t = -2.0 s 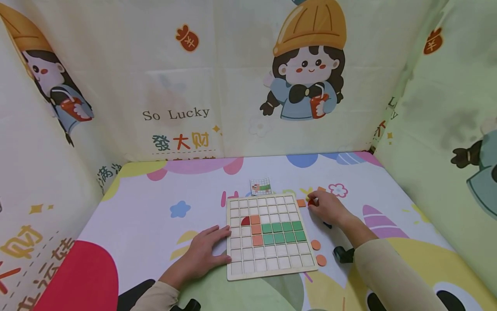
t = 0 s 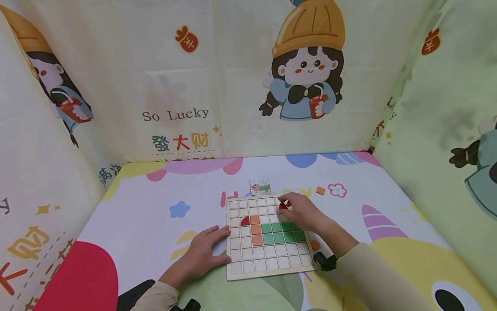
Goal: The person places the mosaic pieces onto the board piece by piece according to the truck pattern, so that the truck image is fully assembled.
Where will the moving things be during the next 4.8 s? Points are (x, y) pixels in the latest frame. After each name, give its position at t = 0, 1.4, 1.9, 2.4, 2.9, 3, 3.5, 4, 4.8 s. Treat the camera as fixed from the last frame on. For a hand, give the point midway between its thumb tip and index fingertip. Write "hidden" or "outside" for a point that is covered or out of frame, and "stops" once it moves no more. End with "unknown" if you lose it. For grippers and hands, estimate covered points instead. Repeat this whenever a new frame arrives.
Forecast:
red quarter-circle tile: (283, 206) (242, 227) (240, 231) (240, 232) (238, 231) stops
right hand: (280, 207) (236, 229) (237, 229) (237, 230) (237, 230) (236, 230) (234, 232) (234, 234) (243, 228)

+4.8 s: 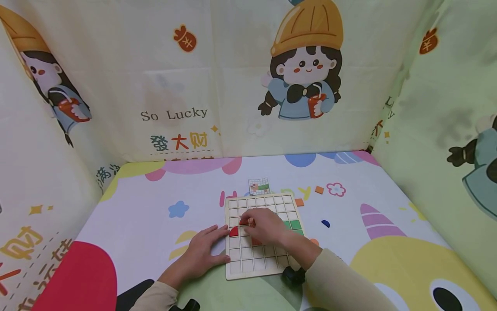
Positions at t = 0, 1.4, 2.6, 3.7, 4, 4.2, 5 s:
orange square tile: (319, 190) (320, 190) (318, 190) (317, 190) (317, 190) (314, 191) (294, 202)
right hand: (242, 228) (318, 194) (323, 192) (322, 192) (322, 192) (320, 192) (299, 202)

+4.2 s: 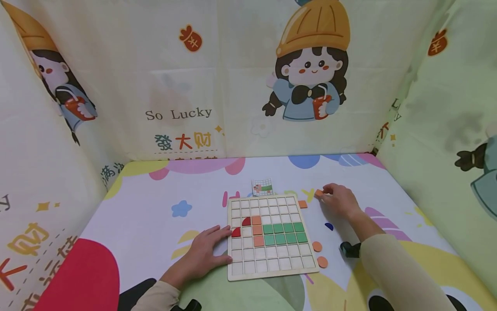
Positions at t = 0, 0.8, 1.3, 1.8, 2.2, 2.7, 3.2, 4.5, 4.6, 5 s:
orange square tile: (318, 194) (298, 204) (281, 213) (265, 222) (255, 228) (245, 234) (240, 239) (235, 243) stops
right hand: (324, 194) (302, 204) (284, 214) (268, 224) (257, 229) (247, 237) (241, 242) (235, 243) stops

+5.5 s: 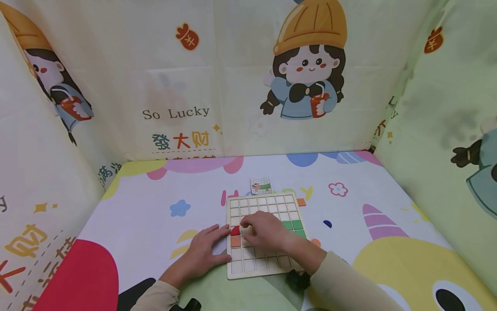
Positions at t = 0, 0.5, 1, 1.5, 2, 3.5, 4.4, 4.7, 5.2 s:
orange square tile: (301, 202) (301, 202) (302, 202) (302, 203) (302, 204) (306, 215) (293, 218) (287, 220) (277, 226)
right hand: (241, 235) (266, 219) (290, 204) (301, 203) (303, 205) (307, 217) (292, 221) (287, 224) (278, 228)

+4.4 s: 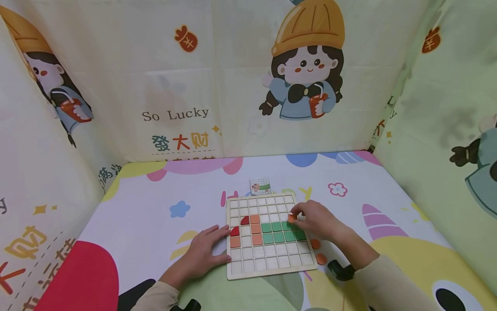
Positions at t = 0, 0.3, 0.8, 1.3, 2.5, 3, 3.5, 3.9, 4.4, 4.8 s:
orange square tile: (292, 218) (286, 220) (276, 226) (267, 229) (251, 236) (249, 238) (246, 240) stops
right hand: (291, 221) (286, 224) (277, 228) (267, 232) (249, 239) (248, 241) (244, 243) stops

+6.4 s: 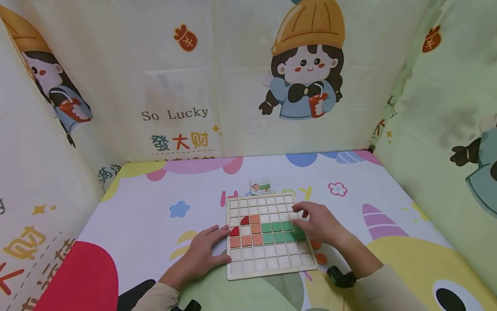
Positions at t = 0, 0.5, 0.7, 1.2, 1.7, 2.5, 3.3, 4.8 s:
dark blue semicircle tile: (327, 223) (327, 223) (327, 223) (326, 222) (326, 222) (321, 222) (314, 219) (314, 220)
right hand: (293, 218) (310, 218) (315, 219) (324, 223) (327, 224) (323, 223) (317, 219) (313, 222)

